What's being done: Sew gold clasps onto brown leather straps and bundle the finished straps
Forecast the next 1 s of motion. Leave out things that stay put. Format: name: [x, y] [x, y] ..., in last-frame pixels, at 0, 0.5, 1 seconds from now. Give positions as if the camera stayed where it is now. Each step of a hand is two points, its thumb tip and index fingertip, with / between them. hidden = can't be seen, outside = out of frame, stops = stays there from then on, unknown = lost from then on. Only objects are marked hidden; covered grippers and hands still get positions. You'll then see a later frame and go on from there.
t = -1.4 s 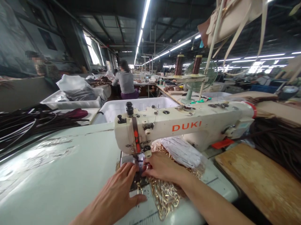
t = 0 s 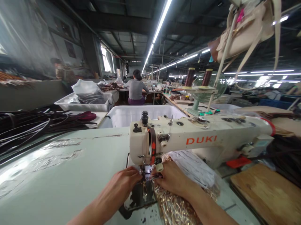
brown leather strap with gold clasp: [143, 175] [142, 170] [123, 180]
metal thread snips: [154, 177] [156, 175] [165, 213]
left hand: [139, 177]/[144, 180] [137, 173]/[140, 170] [109, 220]/[126, 203]
right hand: [155, 178]/[152, 178] [149, 183]/[150, 179] outside/[159, 208]

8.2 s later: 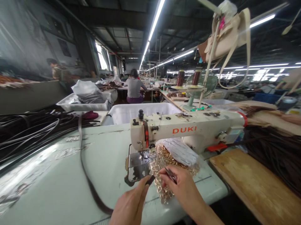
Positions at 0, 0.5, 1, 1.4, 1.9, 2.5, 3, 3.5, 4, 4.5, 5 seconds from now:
brown leather strap: [94, 194] [86, 200] [80, 202] [73, 201] [76, 206] outside [56, 208] [71, 165] [81, 152] [94, 142] [105, 132]
gold clasp: hidden [149, 184] [143, 193] [139, 205] [146, 209] [146, 213] [150, 214] [145, 195] [143, 182] [141, 173] [140, 169]
metal thread snips: [170, 176] [161, 194] [154, 210] [158, 207] [155, 202] [159, 210] [159, 213] [140, 166] [144, 171] [143, 167] [144, 164]
left hand: [143, 189]/[148, 180] [135, 198]/[144, 183] [133, 202]/[141, 178] [133, 211]/[142, 202] [125, 221]/[136, 216] [128, 219]/outside [134, 218]/[138, 212] [136, 168]/[136, 171] [135, 166]/[138, 167] [136, 165]/[139, 165] [136, 160]/[140, 161]
right hand: [161, 174]/[160, 177] [154, 191]/[151, 191] [152, 203]/[143, 197] [147, 204]/[142, 209] [138, 220]/[136, 212] [138, 223]/[138, 218] [140, 217]/[143, 219] [139, 173]/[143, 171] [144, 170]/[139, 172] [145, 166]/[143, 168] [146, 163]/[143, 164]

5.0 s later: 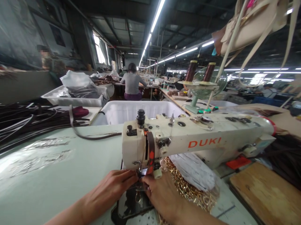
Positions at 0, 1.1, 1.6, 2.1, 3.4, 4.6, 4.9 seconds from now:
brown leather strap: [89, 138] [91, 139] [95, 134] [83, 136] [78, 171] [80, 170] [87, 168]
gold clasp: [138, 196] [138, 188] [134, 188] hidden [148, 174] [147, 173] [147, 171]
metal thread snips: [144, 186] [146, 175] [136, 201] [130, 183] hidden hidden hidden
left hand: [133, 183]/[139, 183] [133, 176]/[139, 176] [136, 175]/[133, 182] [133, 177]/[136, 180] [134, 176]/[138, 175] [135, 175]/[137, 174] [135, 178]/[137, 174]
right hand: [146, 184]/[142, 186] [151, 174]/[147, 174] [139, 203]/[139, 187] [141, 190]/[142, 175] unknown

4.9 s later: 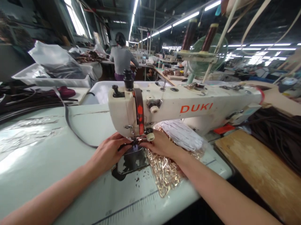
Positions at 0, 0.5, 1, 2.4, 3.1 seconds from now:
brown leather strap: [80, 139] [132, 202] [139, 181] [138, 179] [139, 178]
left hand: [131, 146]/[132, 144] [136, 169]/[134, 155] [137, 172]/[139, 154] [129, 147]/[129, 148] [130, 149]/[131, 150]
right hand: [142, 144]/[142, 140] [139, 144]/[144, 136] [145, 142]/[148, 142] [144, 145]/[145, 140] [141, 148]/[136, 143]

